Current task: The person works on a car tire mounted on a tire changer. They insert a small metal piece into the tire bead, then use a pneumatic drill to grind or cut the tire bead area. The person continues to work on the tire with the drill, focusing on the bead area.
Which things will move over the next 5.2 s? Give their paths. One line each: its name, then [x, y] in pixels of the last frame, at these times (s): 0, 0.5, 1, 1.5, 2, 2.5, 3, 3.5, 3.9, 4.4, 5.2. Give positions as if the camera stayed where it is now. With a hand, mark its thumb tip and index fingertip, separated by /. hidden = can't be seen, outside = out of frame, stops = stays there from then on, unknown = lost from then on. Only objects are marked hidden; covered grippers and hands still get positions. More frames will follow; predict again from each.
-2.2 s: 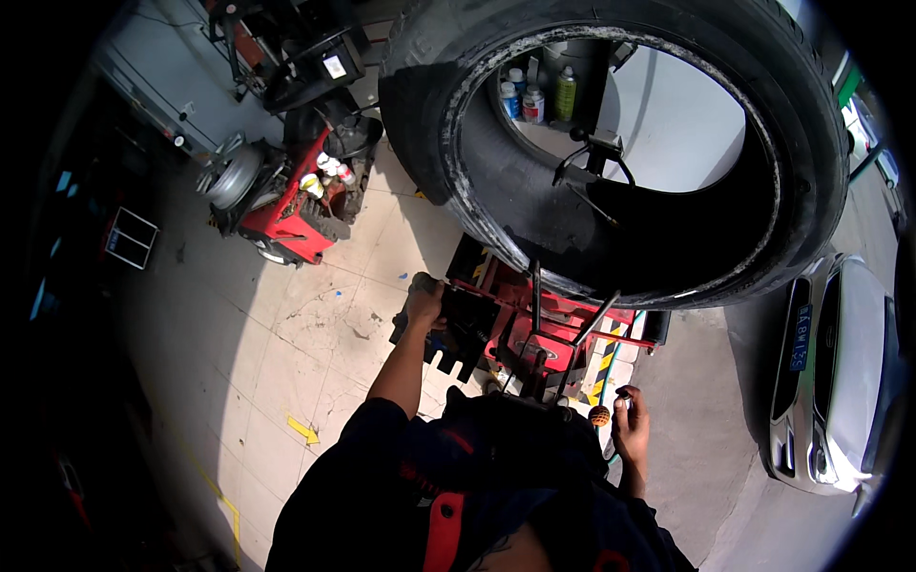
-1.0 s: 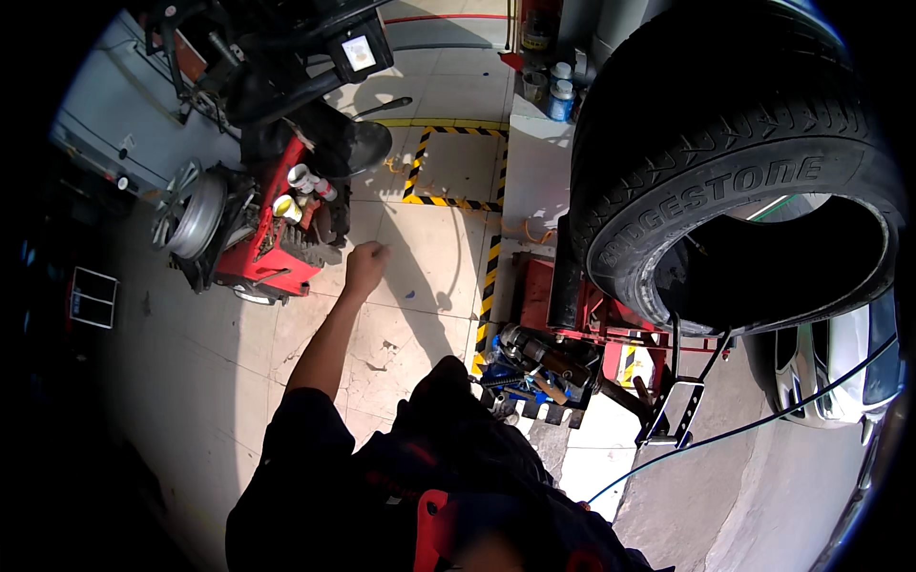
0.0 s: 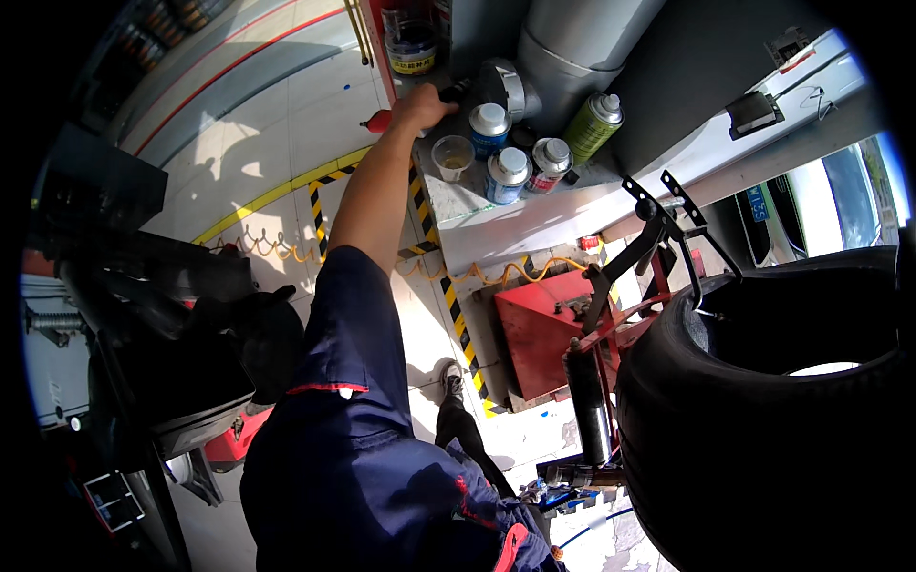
pneumatic drill with red handle: [415, 107] [386, 447] outside outside hidden [815, 547] [768, 562] [717, 568] [735, 559] [836, 447] [855, 407]
teal air hose with orange ball: [594, 526] [679, 470] outside [719, 569] [760, 511] [802, 417] [761, 445] [713, 484] [704, 525] [773, 519] [693, 500]
left hand: [451, 109]/[430, 100] [318, 306]/[350, 296] outside outside outside outside/[737, 569] outside [669, 564]/[668, 559] [693, 552]/[694, 537] [735, 431]/[717, 436] [698, 496]/[692, 487]
right hand: [572, 521]/[566, 530] [663, 528]/[655, 526] outside outside outside [744, 522]/[745, 513] [732, 542]/[724, 556] [710, 540]/[688, 553] [721, 532]/[708, 535] [824, 450]/[821, 443] [844, 423]/[843, 420]

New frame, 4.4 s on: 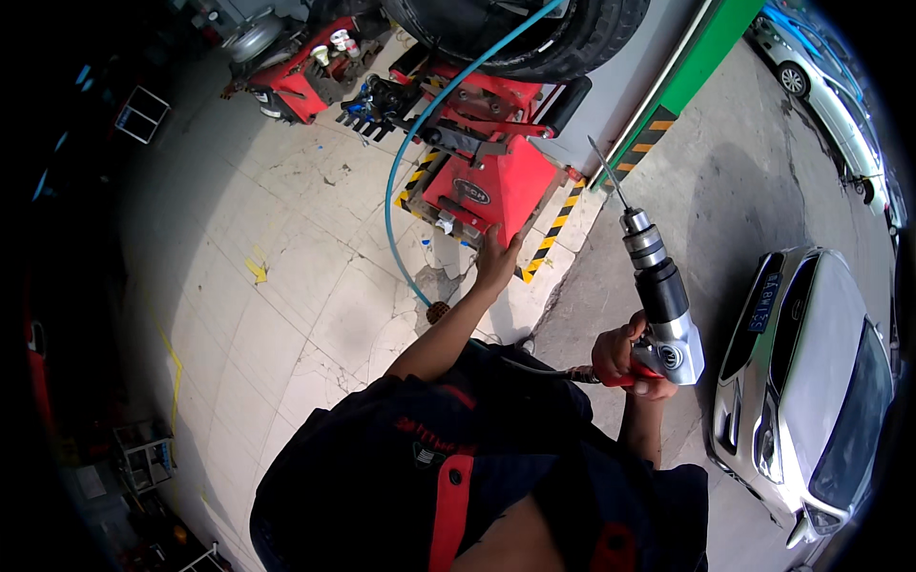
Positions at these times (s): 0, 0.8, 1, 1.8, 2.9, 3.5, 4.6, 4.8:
pneumatic drill with red handle: [667, 322] [760, 393] [755, 387] [693, 341] [610, 342] [614, 345] [533, 48] outside
teal air hose with orange ball: [391, 229] [395, 171] [463, 172] [626, 268] [644, 227] [634, 215] [479, 104] [534, 84]
left hand: [512, 235]/[492, 222] [402, 177]/[412, 179] [472, 178]/[483, 174] [684, 307]/[699, 291] [623, 300]/[623, 304] [625, 299]/[628, 296] [505, 14]/[517, 22] outside
right hand: [637, 395]/[632, 327] [724, 446]/[726, 415] [719, 442]/[717, 403] [694, 372]/[669, 338] [578, 379]/[588, 354] [582, 381]/[593, 356] [516, 56]/[516, 54] outside

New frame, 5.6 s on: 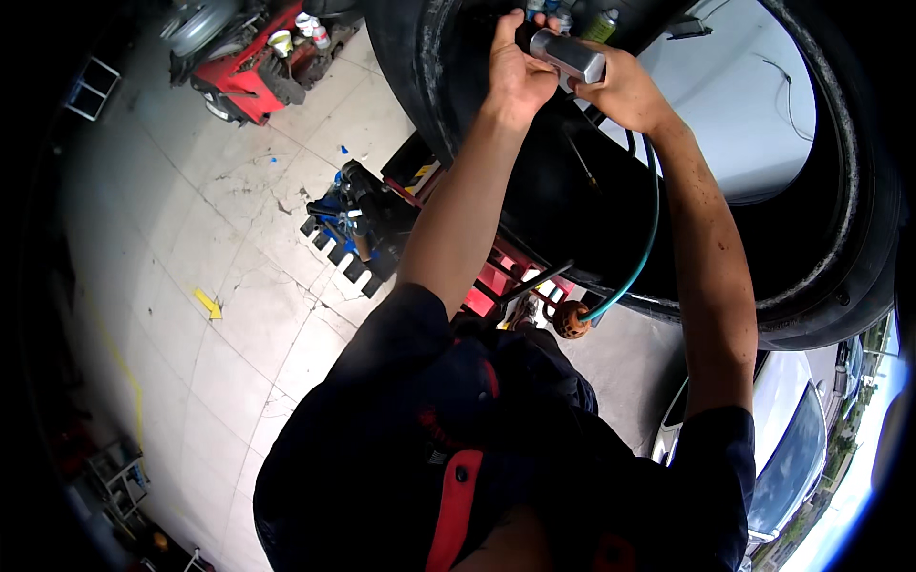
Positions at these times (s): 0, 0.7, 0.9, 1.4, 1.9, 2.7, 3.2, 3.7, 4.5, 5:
pneumatic drill with red handle: [568, 57] [582, 127] [582, 128] [581, 127] [585, 118] [561, 102] [560, 98] [615, 140] hidden hidden
teal air hose with orange ball: [627, 286] [601, 291] [602, 291] [601, 292] [614, 306] [609, 307] [601, 287] [635, 345] outside outside
left hand: [523, 10]/[544, 18] [554, 94]/[564, 102] [553, 93]/[564, 102] [553, 93]/[561, 102] [547, 89]/[571, 103] [514, 94]/[530, 109] outside outside [381, 104]/[438, 78] [418, 90]/[421, 74]
right hand: [583, 92]/[575, 62] [589, 155]/[589, 139] [588, 155]/[587, 138] [587, 154]/[585, 133] [583, 144]/[581, 134] [575, 122]/[580, 118] [567, 119]/[574, 112] [601, 147]/[596, 130] [633, 126]/[657, 124] [604, 121]/[645, 128]

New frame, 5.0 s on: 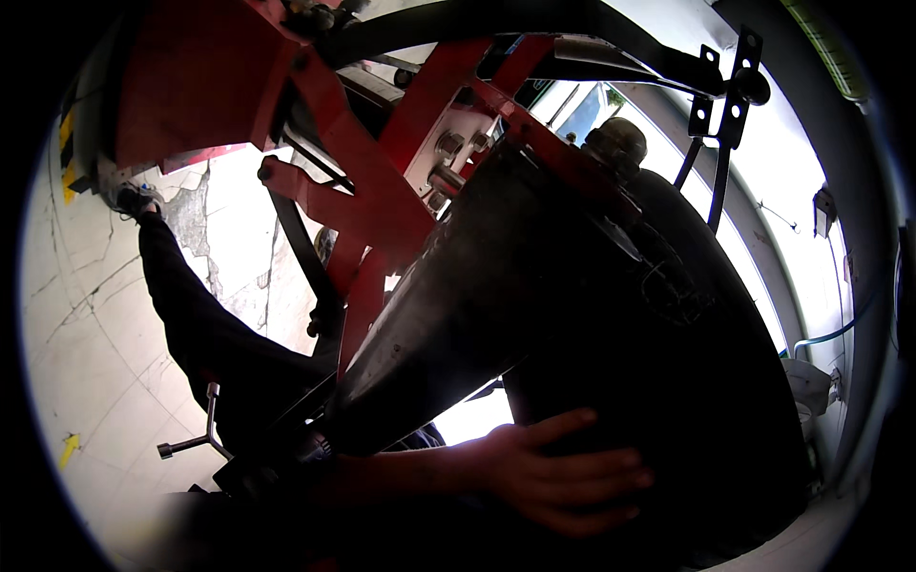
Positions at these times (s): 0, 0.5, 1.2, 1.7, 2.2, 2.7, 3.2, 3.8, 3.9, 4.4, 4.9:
pneumatic drill with red handle: hidden hidden hidden [629, 319] [670, 308] [673, 304] [672, 310] [675, 298] [675, 297] [675, 294] [678, 281]
teal air hose with orange ball: [827, 336] [827, 336] [827, 336] [552, 342] [531, 319] [540, 318] [542, 319] [543, 315] [543, 315] [541, 312] [537, 302]
left hand: [604, 492]/[629, 500] [598, 499]/[622, 503] [561, 539]/[636, 467] outside/[820, 491] [817, 429]/[842, 375] [817, 425]/[842, 379] [818, 426]/[840, 385] [823, 433]/[844, 397] [824, 434]/[844, 399] [828, 438]/[846, 407] [836, 446]/[853, 418]
right hand: [655, 401]/[666, 381] [654, 412]/[664, 390] [660, 349]/[674, 323] [632, 324]/[654, 291] [637, 321]/[680, 303] [642, 315]/[678, 298] [642, 321]/[680, 306] [643, 315]/[668, 290] [644, 313]/[663, 289] [644, 310]/[669, 285] [644, 301]/[686, 264]

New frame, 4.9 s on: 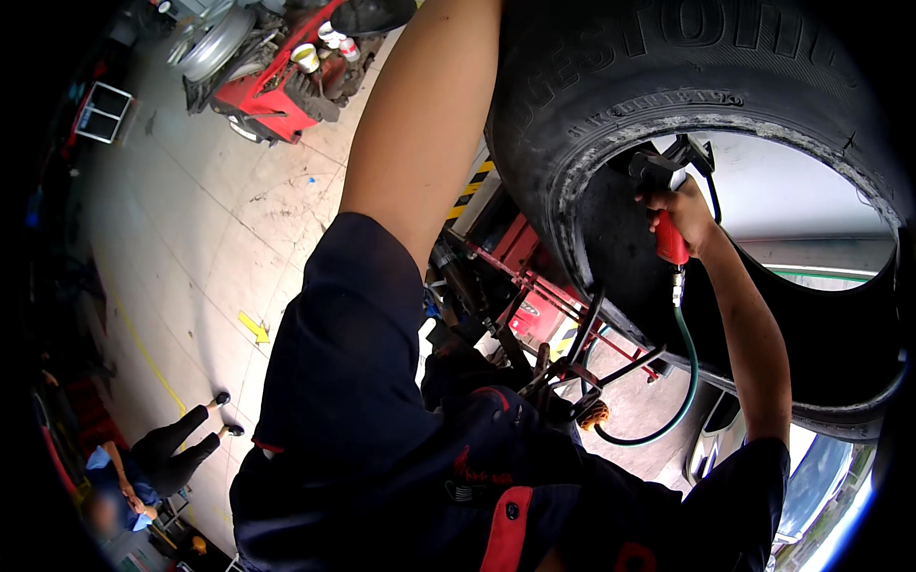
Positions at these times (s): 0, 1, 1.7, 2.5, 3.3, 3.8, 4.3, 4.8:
teal air hose with orange ball: [680, 412] [661, 371] [687, 372] [691, 366] [693, 362] [693, 363] [686, 369] [684, 375]
left hand: outside [632, 207]/[637, 204] [613, 125]/[644, 134] [630, 133]/[670, 143] [615, 126]/[652, 140] [620, 134]/[655, 145] [631, 138]/[656, 149] [638, 144]/[669, 153]
right hand: [655, 205]/[643, 161] [641, 181]/[635, 171] [651, 190]/[638, 177] [670, 206]/[658, 191] [656, 189]/[647, 183] [663, 197]/[652, 185] [669, 200]/[657, 187] [673, 206]/[658, 188]

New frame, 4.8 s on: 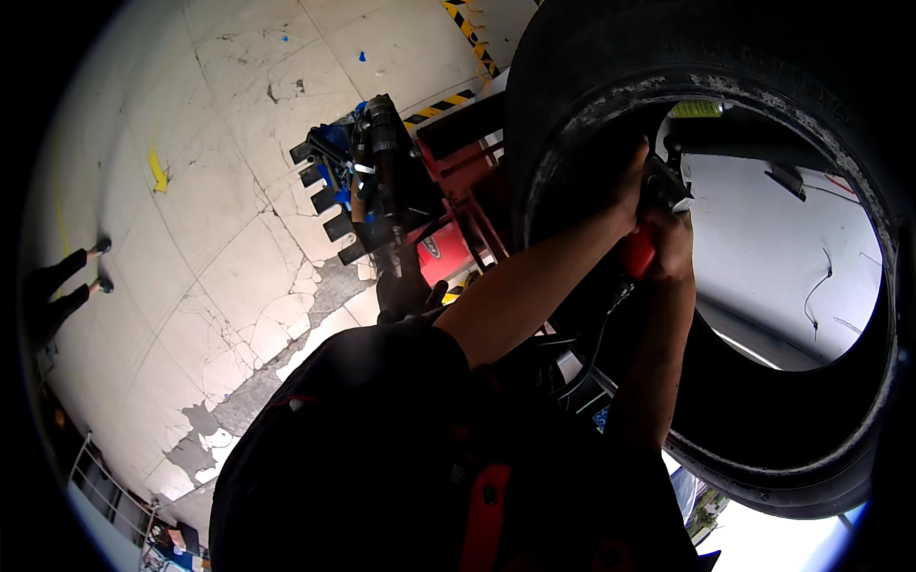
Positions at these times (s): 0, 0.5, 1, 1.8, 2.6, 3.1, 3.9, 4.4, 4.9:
pneumatic drill with red handle: [661, 193] [663, 196] [658, 189] [657, 179] [653, 177] [654, 173] [658, 187] [654, 180] [664, 184]
left hand: [642, 143]/[661, 169] [640, 144]/[656, 170] [627, 132]/[655, 171] [613, 129]/[645, 154] [620, 130]/[646, 157] [620, 129]/[647, 162] [625, 131]/[652, 166] [625, 124]/[654, 155] [630, 126]/[663, 151]
right hand: [648, 210]/[640, 189] [646, 211]/[640, 199] [639, 209]/[634, 201] [636, 198]/[631, 190] [639, 195]/[632, 183] [638, 189]/[631, 177] [643, 192]/[635, 187] [642, 189]/[633, 182] [648, 194]/[639, 185]

